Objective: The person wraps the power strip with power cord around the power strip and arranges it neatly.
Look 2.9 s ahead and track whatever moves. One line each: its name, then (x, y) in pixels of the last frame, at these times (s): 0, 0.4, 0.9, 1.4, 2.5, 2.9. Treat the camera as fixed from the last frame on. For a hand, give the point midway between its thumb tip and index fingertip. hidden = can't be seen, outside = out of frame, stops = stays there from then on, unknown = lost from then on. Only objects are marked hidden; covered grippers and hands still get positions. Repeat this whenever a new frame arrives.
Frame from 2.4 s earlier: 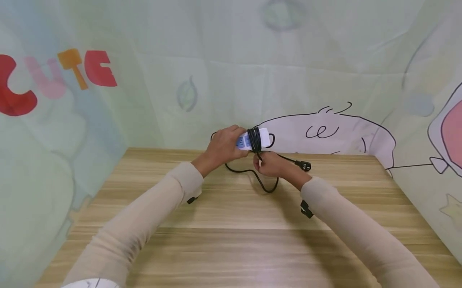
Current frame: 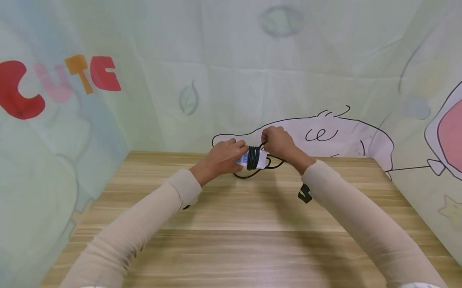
white power strip with black cord: (252, 158) (250, 153) (252, 145) (253, 143) (249, 130) hidden
left hand: (235, 158) (233, 154) (236, 148) (238, 146) (235, 137) unknown
right hand: (257, 145) (258, 145) (252, 148) (250, 154) (251, 177) unknown

